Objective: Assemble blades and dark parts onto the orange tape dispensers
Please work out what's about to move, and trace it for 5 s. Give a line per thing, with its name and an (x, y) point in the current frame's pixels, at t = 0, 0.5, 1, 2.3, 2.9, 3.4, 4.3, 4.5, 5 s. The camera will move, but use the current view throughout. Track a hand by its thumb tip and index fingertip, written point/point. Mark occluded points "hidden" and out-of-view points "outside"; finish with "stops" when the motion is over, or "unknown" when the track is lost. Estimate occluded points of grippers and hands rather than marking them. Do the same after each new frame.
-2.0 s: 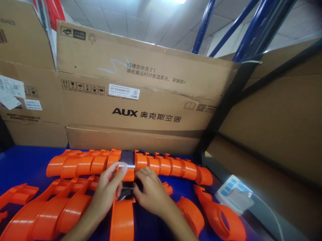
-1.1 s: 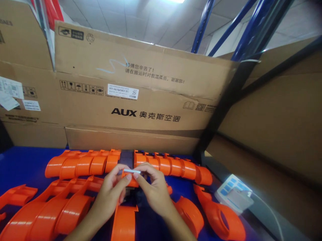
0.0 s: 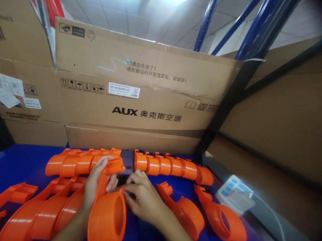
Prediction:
orange tape dispenser: (107, 204) (115, 207) (118, 196) hidden hidden (34, 166) stops
left hand: (108, 159)/(115, 159) (118, 160)/(121, 161) (107, 158)/(112, 154) unknown
right hand: (124, 191)/(120, 192) (140, 170)/(135, 168) (118, 239)/(117, 180) (159, 163)/(153, 158) (162, 162)/(154, 158) (148, 164)/(146, 154) (144, 173)/(144, 153) (146, 171)/(144, 153) (145, 167)/(145, 152)

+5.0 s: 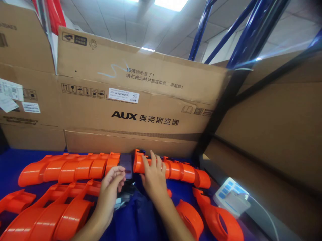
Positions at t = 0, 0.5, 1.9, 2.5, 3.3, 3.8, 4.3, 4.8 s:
orange tape dispenser: (140, 162) (135, 167) (128, 203) (116, 202) (98, 192) (106, 198) (123, 207) (123, 211)
black plastic insert: hidden (139, 149) (131, 166) (125, 159) (111, 150) (119, 156) (130, 167) (130, 173)
dark blue plastic guard: hidden hidden (136, 174) (130, 169) (119, 154) (123, 170) (136, 173) (137, 179)
left hand: (125, 171)/(125, 168) (120, 167)/(122, 160) (128, 173)/(126, 161) (121, 165)/(122, 162) (108, 155)/(108, 156) (116, 159)/(115, 154) (130, 171)/(127, 164) (134, 175)/(131, 171)
right hand: (144, 171)/(144, 156) (139, 181)/(141, 158) (137, 178)/(132, 182) (134, 179)/(133, 178) (110, 219)/(106, 223) (132, 190)/(123, 191) (136, 177)/(136, 167) (139, 180)/(137, 181)

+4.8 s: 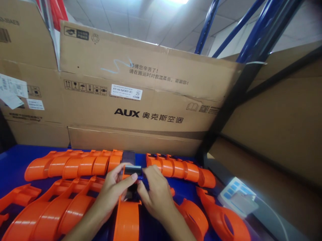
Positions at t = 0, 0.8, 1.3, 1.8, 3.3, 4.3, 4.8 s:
orange tape dispenser: (127, 210) (129, 206) (128, 208) (126, 212) (119, 211) hidden hidden
black plastic insert: (133, 171) (128, 167) (129, 168) (130, 173) (125, 169) (141, 166) (134, 193)
left hand: (137, 173)/(134, 168) (133, 168)/(129, 166) (133, 169)/(131, 165) (132, 171)/(131, 171) (126, 166)/(128, 165) unknown
right hand: (142, 178)/(140, 179) (141, 178)/(136, 164) (141, 180)/(135, 165) (140, 181)/(138, 168) (141, 173)/(137, 171) (145, 171)/(144, 164) (132, 195)/(130, 195)

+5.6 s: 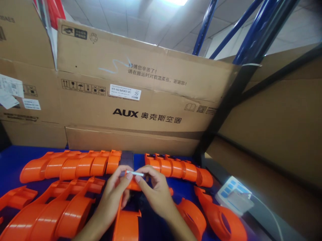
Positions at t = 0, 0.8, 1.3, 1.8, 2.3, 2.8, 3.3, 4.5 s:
orange tape dispenser: (125, 216) (124, 215) (120, 213) (123, 214) (126, 185) (141, 160) (141, 164) (142, 164)
small silver blade: (135, 173) (141, 169) (142, 182) hidden hidden hidden hidden hidden
left hand: (130, 171)/(133, 174) (126, 170)/(127, 169) (122, 167)/(124, 166) (123, 168)/(125, 168) (97, 159)/(102, 156) (108, 159)/(113, 155) (111, 162)/(116, 160) (118, 164)/(120, 161)
right hand: (137, 175)/(135, 175) (143, 169)/(143, 170) (149, 178)/(147, 180) (145, 186)/(139, 188) (130, 217)/(133, 176) (147, 163)/(149, 155) (139, 165)/(143, 156) (155, 176)/(151, 154)

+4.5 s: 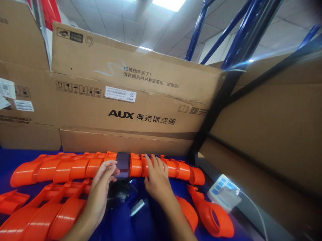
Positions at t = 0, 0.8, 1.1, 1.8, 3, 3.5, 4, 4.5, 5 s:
orange tape dispenser: (147, 165) (151, 153) (148, 153) hidden (122, 201) (113, 199) (105, 197) (116, 201) (124, 205)
black plastic insert: hidden (154, 142) (153, 137) hidden (125, 166) (119, 163) (112, 161) (122, 167) (127, 172)
dark blue plastic guard: hidden hidden (154, 142) hidden (131, 173) (124, 172) (118, 170) (127, 174) (134, 178)
right hand: (150, 176)/(147, 155) (152, 165)/(150, 148) (148, 169)/(152, 150) (134, 196)/(133, 173) (134, 178)/(129, 180) (129, 185)/(126, 182) (124, 201)/(119, 204) (132, 180)/(131, 167) (135, 180)/(133, 172)

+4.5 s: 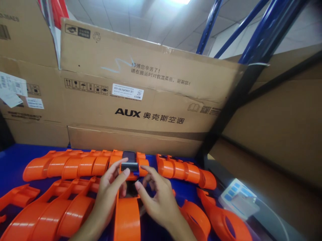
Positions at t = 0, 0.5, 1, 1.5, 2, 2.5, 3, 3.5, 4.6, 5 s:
orange tape dispenser: (127, 208) (132, 212) (130, 214) (129, 207) (130, 211) (128, 215) (120, 214) (123, 216) (121, 215) (125, 220)
small silver blade: hidden hidden hidden hidden hidden hidden (129, 168) (131, 170) (126, 168) (132, 174)
black plastic insert: (129, 167) (134, 172) (134, 174) (129, 169) (131, 171) (133, 176) (128, 172) (130, 175) (144, 169) hidden
dark blue plastic guard: (134, 175) (141, 179) (141, 181) (137, 174) (138, 176) (140, 181) (156, 169) (145, 186) hidden hidden
left hand: (129, 168)/(128, 159) (138, 175)/(135, 171) (139, 177)/(139, 173) (133, 171)/(131, 170) (134, 172)/(133, 169) (134, 174)/(134, 179) (128, 169)/(129, 173) (132, 171)/(129, 179) (126, 170)/(128, 171) (132, 178)/(133, 173)
right hand: (139, 181)/(139, 167) (142, 181)/(140, 173) (143, 184)/(137, 177) (142, 182)/(137, 163) (143, 184)/(137, 168) (142, 185)/(139, 177) (156, 169)/(151, 176) (151, 190)/(143, 186) (149, 175)/(146, 168) (132, 192)/(128, 184)

